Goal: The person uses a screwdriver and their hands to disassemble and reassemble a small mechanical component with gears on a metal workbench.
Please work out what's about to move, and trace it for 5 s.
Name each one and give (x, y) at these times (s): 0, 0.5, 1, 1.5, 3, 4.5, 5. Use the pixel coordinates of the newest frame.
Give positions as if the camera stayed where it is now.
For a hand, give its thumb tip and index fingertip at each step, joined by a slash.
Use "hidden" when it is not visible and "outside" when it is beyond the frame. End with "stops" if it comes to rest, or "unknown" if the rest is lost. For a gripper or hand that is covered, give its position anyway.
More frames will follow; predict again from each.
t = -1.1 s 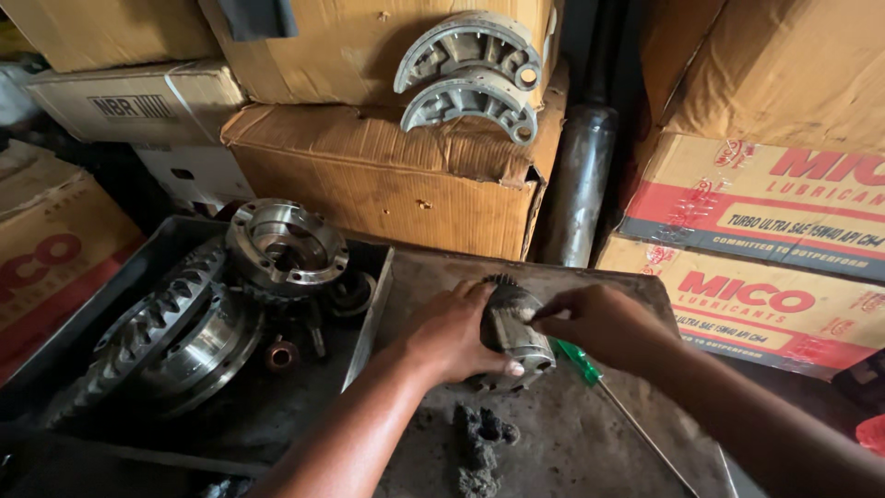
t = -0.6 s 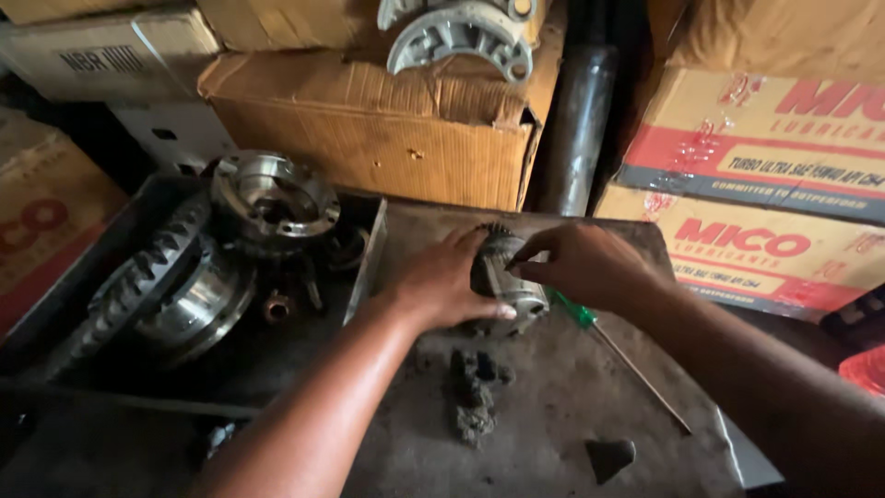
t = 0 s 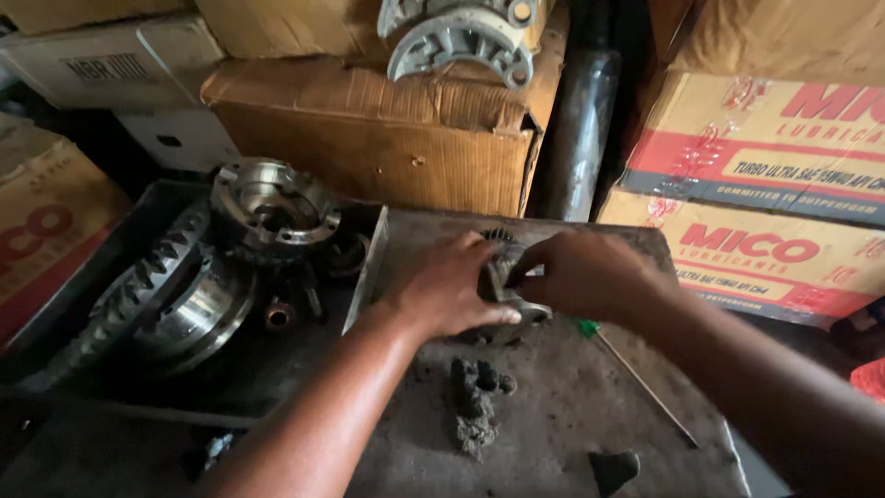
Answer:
cylindrical metal component with gear: (507, 284) (512, 283) (513, 278) (508, 281) (510, 279) (484, 266) (488, 268)
small dark scraper piece: (510, 285) (526, 262) (525, 263) (524, 263) (522, 266) hidden (483, 288)
left hand: (519, 321)/(500, 237) (508, 327)/(479, 227) (507, 327)/(477, 231) (506, 323)/(479, 223) (513, 324)/(482, 224) (481, 316)/(454, 251) (490, 324)/(455, 258)
right hand: (519, 292)/(512, 281) (535, 276)/(540, 262) (545, 285)/(552, 275) (531, 277)/(536, 264) (533, 279)/(534, 268) (538, 264)/(528, 241) (495, 297)/(498, 281)

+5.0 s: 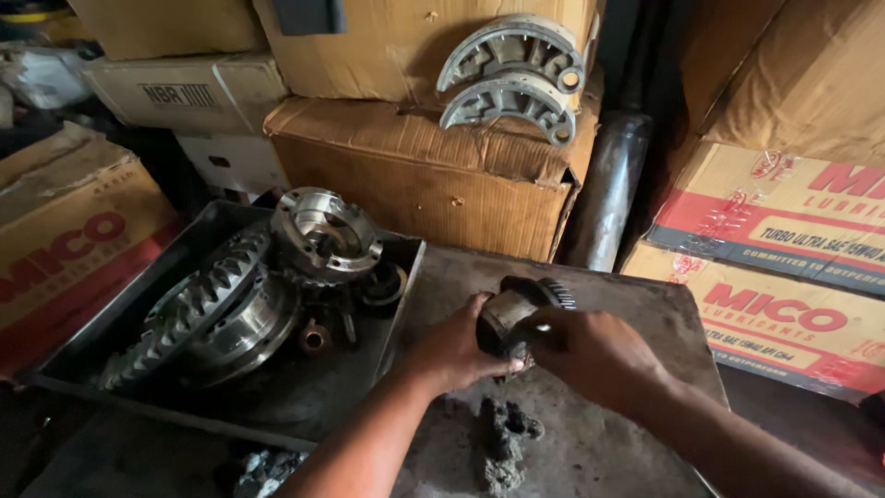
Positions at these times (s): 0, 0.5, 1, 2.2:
left hand: (520, 372)/(487, 304) (520, 377)/(497, 303) (531, 375)/(508, 303) (513, 375)/(499, 293)
right hand: (528, 346)/(530, 330) (515, 334)/(524, 323) (522, 338)/(520, 327) (547, 343)/(524, 332)

